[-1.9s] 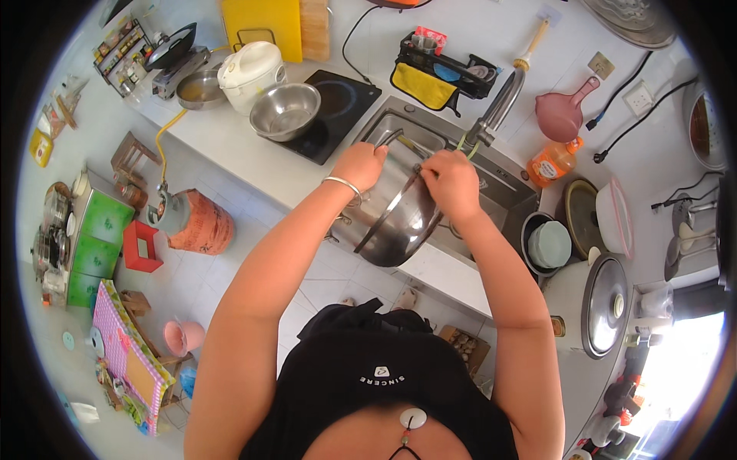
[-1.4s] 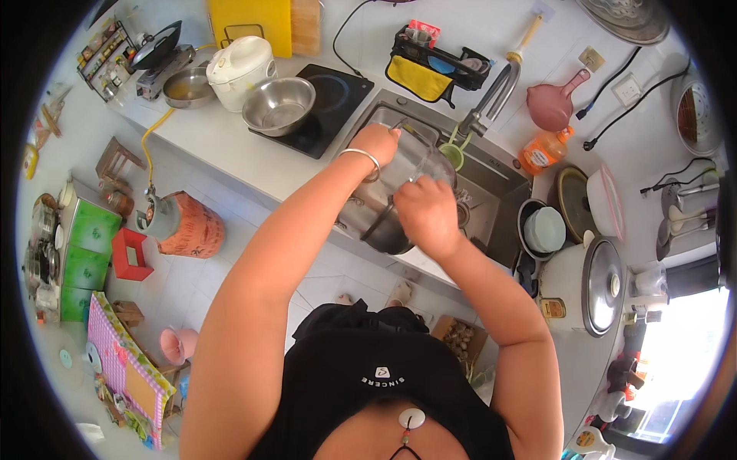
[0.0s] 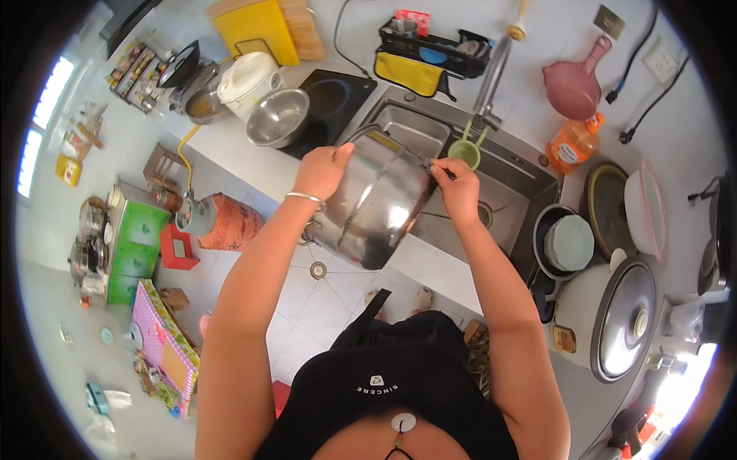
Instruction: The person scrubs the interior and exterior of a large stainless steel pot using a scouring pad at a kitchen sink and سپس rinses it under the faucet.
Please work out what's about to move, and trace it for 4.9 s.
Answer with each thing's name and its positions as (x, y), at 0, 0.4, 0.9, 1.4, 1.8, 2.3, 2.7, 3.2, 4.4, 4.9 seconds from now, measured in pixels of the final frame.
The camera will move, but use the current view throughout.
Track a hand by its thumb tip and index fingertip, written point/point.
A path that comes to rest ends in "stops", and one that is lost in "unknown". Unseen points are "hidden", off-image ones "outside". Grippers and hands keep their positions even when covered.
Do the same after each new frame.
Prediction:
steel wool scouring pad: (435, 168) (426, 186) (430, 168) (404, 205) (405, 196) (434, 169) (435, 168) (404, 205) (417, 191) (399, 181)
left hand: (351, 145)/(336, 169) (342, 145)/(319, 167) (337, 138)/(316, 161) (337, 137)/(316, 160) (337, 138)/(317, 160) (331, 140)/(312, 163) (331, 138)/(312, 162) (342, 135)/(321, 157) (337, 133)/(318, 153) (329, 169)/(325, 171)
right hand: (434, 171)/(434, 166) (431, 187)/(432, 179) (431, 178)/(431, 168) (411, 214)/(410, 205) (413, 206)/(412, 198) (436, 170)/(435, 167) (436, 169)/(437, 165) (411, 213)/(411, 205) (422, 198)/(424, 193) (410, 184)/(407, 177)

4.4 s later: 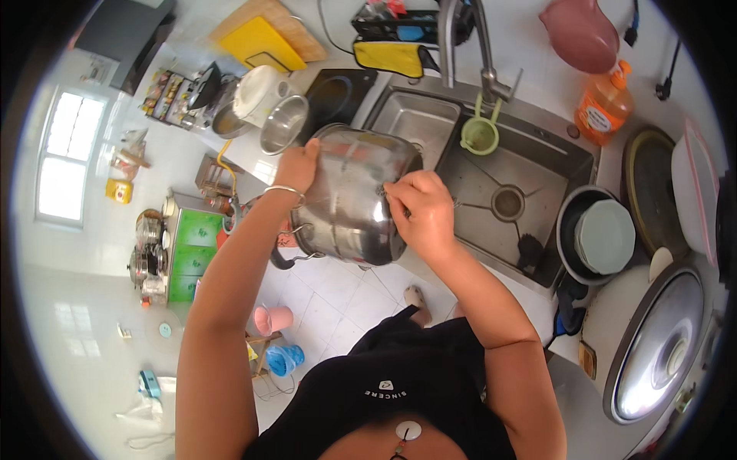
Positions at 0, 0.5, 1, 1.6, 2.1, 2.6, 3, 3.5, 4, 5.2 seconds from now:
large stainless steel pot: (355, 195) (342, 204) (358, 191) (349, 193) (344, 190) (348, 187) (357, 186) (359, 198) (351, 186) (341, 191)
steel wool scouring pad: (386, 190) (364, 182) (391, 155) hidden hidden hidden (321, 194) (316, 164) (411, 160) (384, 176)
left hand: (315, 138)/(308, 158) (301, 177)/(313, 175) (315, 215)/(326, 219) (312, 183)/(314, 197) (315, 166)/(316, 176) (330, 156)/(331, 168) (329, 155)/(338, 173) (316, 165)/(334, 179) (300, 174)/(308, 183) (282, 207)/(296, 202)
right hand: (395, 196)/(392, 191) (378, 183)/(369, 177) (397, 158)/(396, 149) (346, 215)/(344, 213) (348, 194)/(348, 192) (362, 184)/(360, 181) (336, 204)/(333, 201) (328, 180)/(328, 183) (412, 166)/(413, 157) (390, 193)/(384, 182)

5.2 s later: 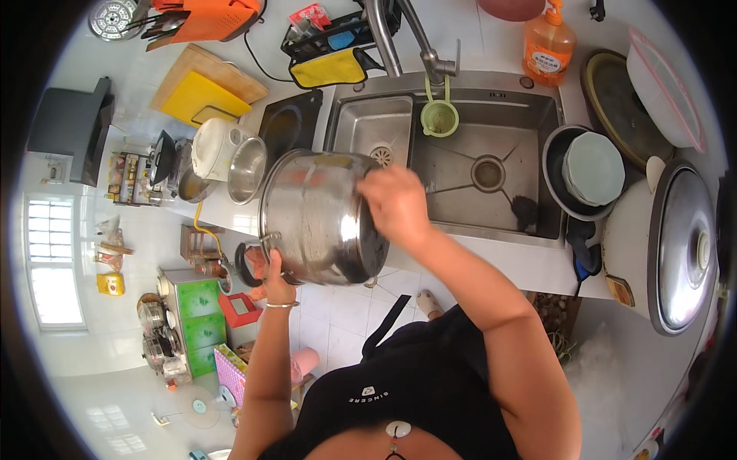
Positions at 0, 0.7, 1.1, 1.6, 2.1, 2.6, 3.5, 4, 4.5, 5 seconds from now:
large stainless steel pot: (322, 217) (321, 234) (320, 238) (320, 233) (323, 222) (333, 203) (348, 183) (398, 162) (440, 151) (418, 144)
steel wool scouring pad: (360, 187) (361, 194) (353, 214) (342, 216) (354, 198) (363, 240) (443, 173) (450, 138) (456, 110) (459, 87)
metal faucet lever: (456, 58) (456, 58) (456, 58) (456, 58) (456, 58) (456, 58) (456, 58) (457, 65) (457, 73) (462, 65)
left hand: (271, 253)/(282, 243) (274, 277)/(279, 272) (275, 287)/(278, 272) (279, 283)/(288, 275) (275, 250)/(289, 251) (283, 189)/(293, 193) (300, 162)/(306, 169) (344, 125)/(349, 132) (388, 88)/(392, 94) (347, 86)/(354, 88)
right hand: (372, 202)/(362, 193) (373, 205)/(363, 199) (368, 222)/(357, 217) (358, 223)/(346, 215) (366, 207)/(356, 202) (373, 248)/(363, 246) (447, 174)/(447, 169) (463, 63)/(454, 42) (472, 65)/(468, 63) (456, 77)/(456, 82)

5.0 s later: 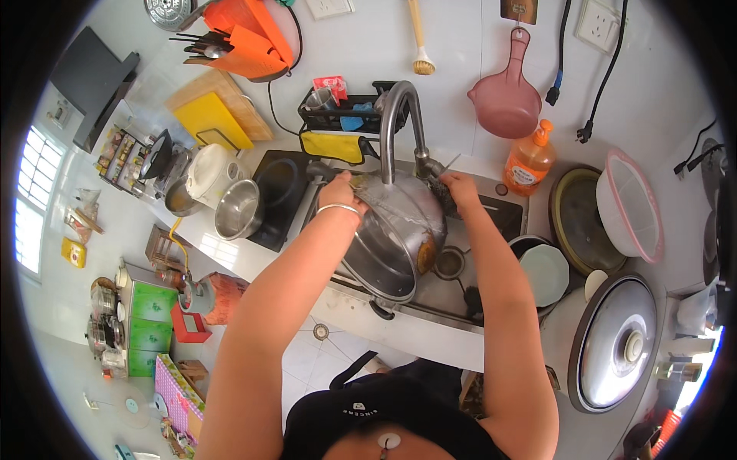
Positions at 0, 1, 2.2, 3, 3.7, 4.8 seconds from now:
large stainless steel pot: (391, 236) (324, 250) (323, 261) (325, 260) stops
steel wool scouring pad: (440, 186) (400, 258) (388, 234) (402, 245) (447, 176) (430, 252)
left hand: (346, 172)/(351, 173) (258, 215)/(268, 214) (267, 218)/(273, 220) (274, 215)/(282, 217) (278, 213)/(285, 216) (277, 210)/(288, 210)
right hand: (439, 177)/(439, 180) (402, 243)/(396, 242) (384, 229)/(388, 225) (401, 234)/(398, 223) (441, 180)/(460, 168) (429, 255)/(424, 242)

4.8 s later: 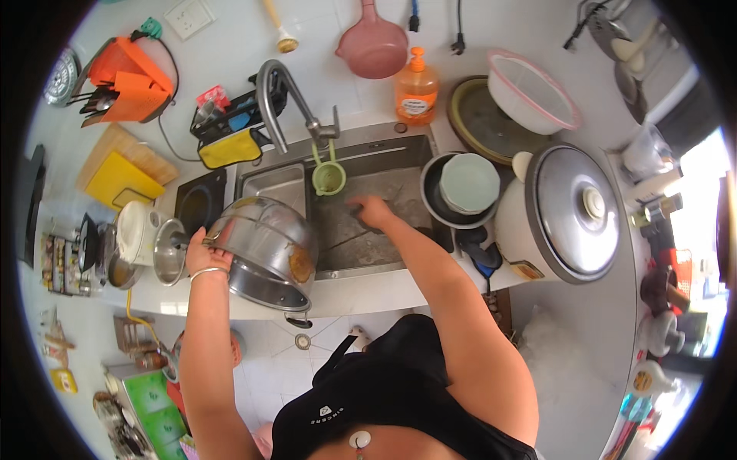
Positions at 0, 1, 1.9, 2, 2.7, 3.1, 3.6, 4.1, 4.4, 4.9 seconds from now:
large stainless steel pot: (264, 252) (267, 243) (266, 249) (270, 251) (287, 233) (332, 201) (327, 199) (318, 182) (317, 180) (325, 174)
steel wool scouring pad: (359, 212) (428, 232) hidden hidden hidden hidden hidden hidden hidden hidden
left hand: (201, 228)/(212, 225) (202, 210)/(217, 212) (207, 216)/(218, 212) (207, 217)/(218, 214) (227, 209)/(237, 205) (267, 167)/(276, 169) (255, 185)/(262, 183) (262, 219)/(268, 212) (267, 225)/(286, 223) (288, 227)/(266, 216)
right hand: (360, 215)/(350, 205) (423, 249)/(439, 219) (646, 245)/(647, 244) (645, 243)/(648, 241) (360, 148)/(352, 137) (338, 135)/(337, 133) (351, 124)/(347, 137) (376, 174)/(362, 174) (329, 175)/(326, 170) (291, 178)/(290, 176)

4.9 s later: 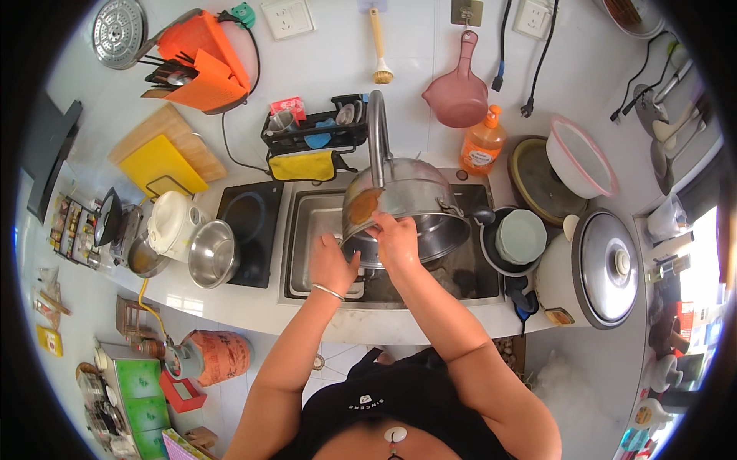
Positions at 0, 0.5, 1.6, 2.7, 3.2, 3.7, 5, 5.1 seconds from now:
large stainless steel pot: (404, 212) (396, 220) (410, 218) (424, 240) (425, 244) (422, 248) (429, 257) (432, 256)
left hand: (355, 255)/(335, 241) (352, 246)/(335, 231) (386, 237)/(382, 232) (385, 248)/(389, 242) (420, 269)/(421, 264) (426, 275)/(427, 270) (389, 279)/(408, 246) (388, 275)/(411, 236)
right hand: (376, 210)/(374, 208) (380, 205)/(378, 204) (408, 215)/(394, 213) (480, 266)/(472, 258) (462, 265)/(450, 265) (371, 202)/(367, 206) (463, 251)/(459, 217) (467, 252)/(468, 216)

